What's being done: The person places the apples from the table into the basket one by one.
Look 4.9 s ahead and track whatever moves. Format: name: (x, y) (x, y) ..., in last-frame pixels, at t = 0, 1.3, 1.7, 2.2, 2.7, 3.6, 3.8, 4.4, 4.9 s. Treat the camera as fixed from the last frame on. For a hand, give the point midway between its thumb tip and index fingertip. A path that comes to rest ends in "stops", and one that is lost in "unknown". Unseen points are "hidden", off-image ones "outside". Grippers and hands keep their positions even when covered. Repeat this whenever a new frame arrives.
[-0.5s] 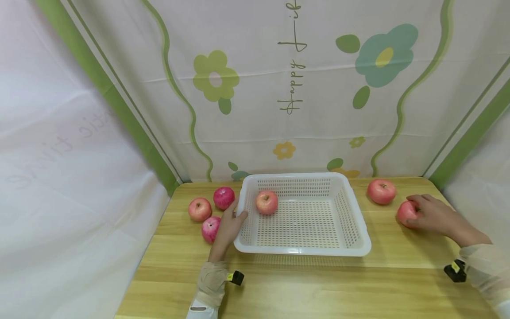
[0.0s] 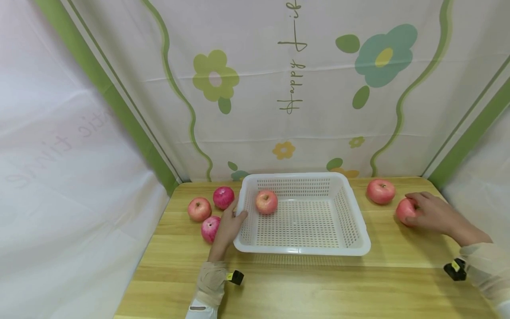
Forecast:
red apple: (409, 212) (408, 205) (403, 200) (394, 196) (386, 190) (371, 187) (367, 186) (356, 184) (349, 182)
right hand: (409, 208) (408, 203) (401, 200) (392, 195) (383, 189) (369, 187) (364, 186) (352, 184) (346, 182)

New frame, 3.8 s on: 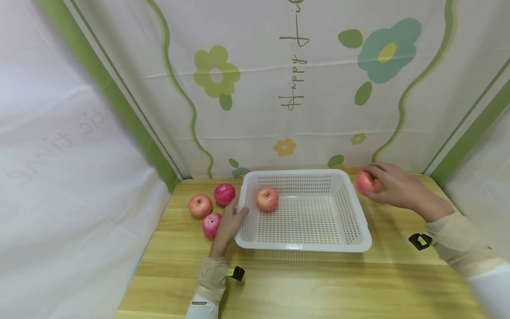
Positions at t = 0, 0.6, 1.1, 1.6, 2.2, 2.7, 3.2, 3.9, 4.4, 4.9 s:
red apple: (369, 183) (357, 181) (350, 179) (344, 180) (336, 180) (329, 180) (323, 181) (315, 185) (310, 187) (305, 189)
right hand: (365, 183) (354, 180) (347, 179) (340, 180) (333, 179) (325, 179) (319, 181) (311, 185) (306, 187) (300, 189)

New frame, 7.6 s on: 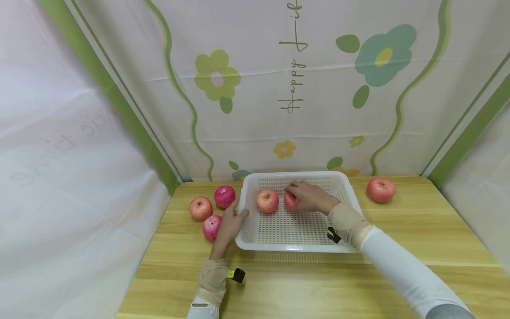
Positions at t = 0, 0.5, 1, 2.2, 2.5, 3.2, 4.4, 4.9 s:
right hand: (288, 201) (288, 201) (289, 201) (293, 194) (298, 193) (315, 187) (349, 176) (359, 174)

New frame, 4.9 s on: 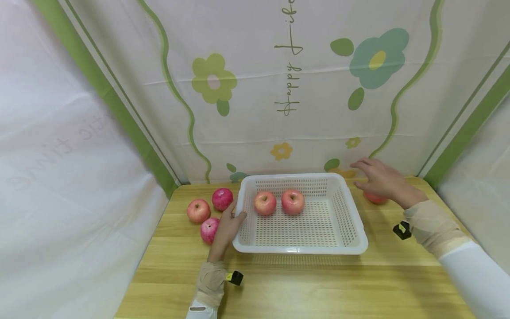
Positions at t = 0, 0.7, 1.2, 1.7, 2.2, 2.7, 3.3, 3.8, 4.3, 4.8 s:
right hand: (355, 176) (366, 178) (369, 181) (372, 184) (374, 186) stops

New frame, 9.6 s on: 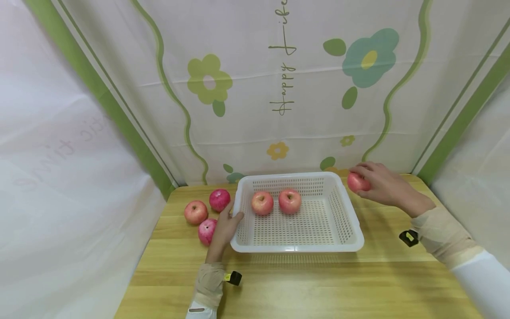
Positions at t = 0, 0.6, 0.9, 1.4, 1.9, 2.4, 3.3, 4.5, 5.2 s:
red apple: (359, 182) (353, 180) (350, 180) (343, 180) (336, 182) (328, 184) (315, 188) (297, 194) (288, 200)
right hand: (355, 183) (350, 182) (346, 182) (340, 182) (333, 183) (325, 186) (312, 192) (293, 198) (282, 205)

